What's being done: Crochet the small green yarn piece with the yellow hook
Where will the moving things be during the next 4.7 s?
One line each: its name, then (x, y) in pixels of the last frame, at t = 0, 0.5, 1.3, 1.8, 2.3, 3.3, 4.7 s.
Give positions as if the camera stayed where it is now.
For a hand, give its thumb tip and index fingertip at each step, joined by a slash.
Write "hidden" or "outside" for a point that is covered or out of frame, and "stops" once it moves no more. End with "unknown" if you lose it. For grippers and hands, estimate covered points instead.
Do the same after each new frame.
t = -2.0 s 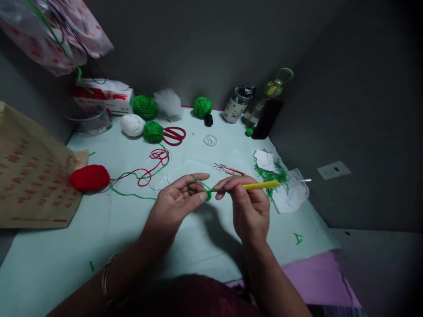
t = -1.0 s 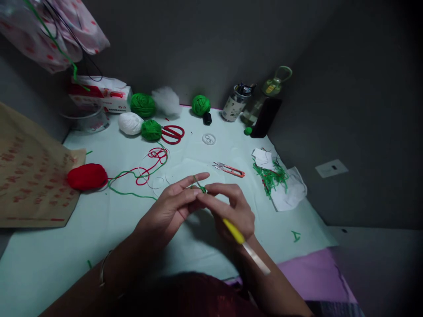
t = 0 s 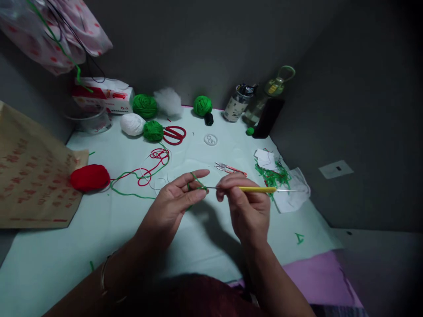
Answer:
yellow-handled crochet hook: (256, 189) (246, 189) (255, 194) (260, 204) (258, 194) (245, 196) (248, 185)
right hand: (230, 188)/(221, 188) (222, 188)/(215, 186) (229, 192)/(219, 193) (229, 196)/(219, 193) (234, 191)/(225, 190) (217, 191)/(211, 188) (227, 184)/(221, 184)

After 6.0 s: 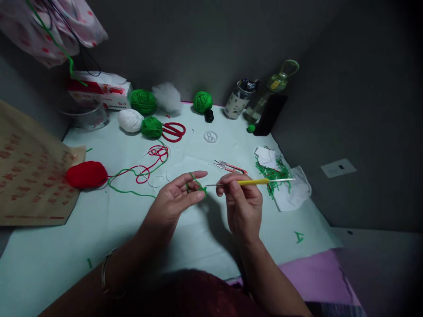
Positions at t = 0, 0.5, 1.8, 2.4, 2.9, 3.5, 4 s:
yellow-handled crochet hook: (253, 182) (254, 184) (253, 192) (242, 196) (248, 182) (254, 209) (250, 218)
small green crochet piece: (203, 190) (202, 190) (207, 197) (211, 198) (207, 191) (206, 190) (204, 193)
left hand: (207, 191)/(207, 173) (205, 189)/(204, 185) (209, 188)/(209, 188) (211, 195)/(205, 168) (207, 190)/(202, 167) (208, 191)/(201, 169) (204, 189)/(208, 174)
right hand: (231, 180)/(225, 182) (232, 183)/(226, 184) (227, 188)/(222, 188) (217, 193)/(211, 191) (228, 181)/(220, 182) (225, 199)/(215, 196) (221, 201)/(210, 196)

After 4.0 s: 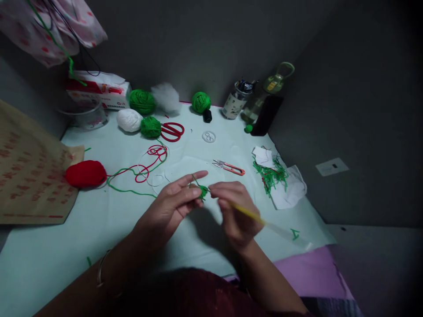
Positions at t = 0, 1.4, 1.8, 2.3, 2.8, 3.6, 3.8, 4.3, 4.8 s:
yellow-handled crochet hook: (247, 213) (246, 179) (242, 178) (243, 187) (253, 182) (224, 235) (255, 202) (233, 221) (242, 188)
right hand: (219, 198)/(208, 193) (230, 178)/(222, 180) (227, 177)/(220, 180) (220, 185)/(214, 183) (231, 183)/(222, 186) (207, 204)/(196, 199) (227, 193)/(216, 189) (212, 196)/(202, 191) (220, 184)/(214, 181)

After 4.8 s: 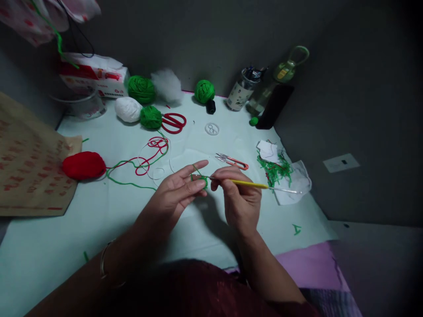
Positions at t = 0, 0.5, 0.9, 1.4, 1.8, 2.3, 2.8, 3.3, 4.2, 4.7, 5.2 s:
yellow-handled crochet hook: (250, 184) (245, 181) (250, 170) (250, 225) (258, 201) (225, 217) (233, 180) (221, 171) (223, 186) (197, 210) (193, 214)
small green crochet piece: (203, 182) (206, 182) (207, 184) (205, 183) (203, 182) (197, 181) (202, 184) (197, 178) (203, 185) (200, 186) (195, 188)
left hand: (206, 181)/(208, 162) (210, 184)/(203, 158) (206, 180)/(205, 161) (208, 181)/(202, 160) (204, 179)/(208, 167) (208, 181)/(209, 163) (204, 175)/(201, 177) (200, 172)/(196, 173) (205, 182)/(201, 180) (206, 186)/(199, 184) (200, 194)/(194, 191)
right hand: (225, 179)/(219, 176) (221, 176)/(216, 175) (234, 170)/(224, 176) (216, 199)/(207, 191) (226, 189)/(217, 182) (210, 191)/(202, 182) (210, 178)/(207, 170) (199, 186)/(195, 195) (213, 180)/(214, 187) (212, 179)/(210, 191) (197, 184)/(203, 198)

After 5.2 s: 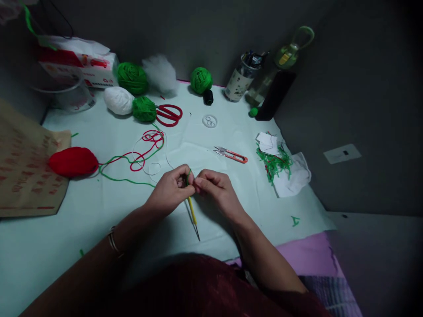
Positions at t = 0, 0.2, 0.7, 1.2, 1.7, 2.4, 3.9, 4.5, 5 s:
yellow-handled crochet hook: (192, 210) (193, 204) (195, 203) (179, 201) (181, 204) (179, 205) (180, 209) stops
small green crochet piece: (192, 183) (196, 177) (194, 176) (195, 172) (195, 173) (195, 177) (194, 178) (194, 183) (192, 181)
left hand: (198, 189)/(192, 186) (198, 175)/(194, 173) (199, 176)/(202, 178) (195, 169)/(192, 170) (196, 170)/(193, 171) (200, 178)/(198, 177) (193, 176)/(193, 178) (191, 180)/(196, 183) (193, 180)/(194, 181)
right hand: (195, 179)/(202, 193) (207, 166)/(203, 175) (201, 173)/(199, 177) (198, 176)/(192, 173) (199, 174)/(197, 175) (205, 166)/(207, 168) (196, 173)/(194, 175) (194, 175)/(191, 178) (194, 180)/(192, 179)

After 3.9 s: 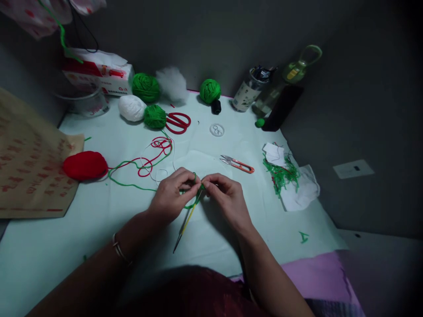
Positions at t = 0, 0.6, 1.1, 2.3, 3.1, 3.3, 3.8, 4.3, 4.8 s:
yellow-handled crochet hook: (187, 218) (188, 221) (188, 220) (192, 211) (189, 212) (188, 212) (187, 216) (196, 219) (196, 219)
small green crochet piece: (201, 187) (200, 191) (199, 189) (201, 181) (201, 183) (200, 183) (202, 186) (202, 180) (198, 178)
left hand: (200, 184)/(200, 186) (198, 189)/(203, 191) (200, 188)/(200, 189) (204, 180)/(205, 179) (203, 179)/(200, 181) (202, 178)/(200, 181) (204, 184)/(203, 183) (203, 180)/(200, 184) (204, 185)/(198, 183)
right hand: (204, 182)/(202, 184) (202, 184)/(198, 186) (201, 188)/(199, 187) (207, 184)/(202, 185) (206, 183)/(203, 186) (205, 183)/(204, 185) (211, 177)/(211, 179) (203, 188)/(197, 185) (201, 190)/(192, 187)

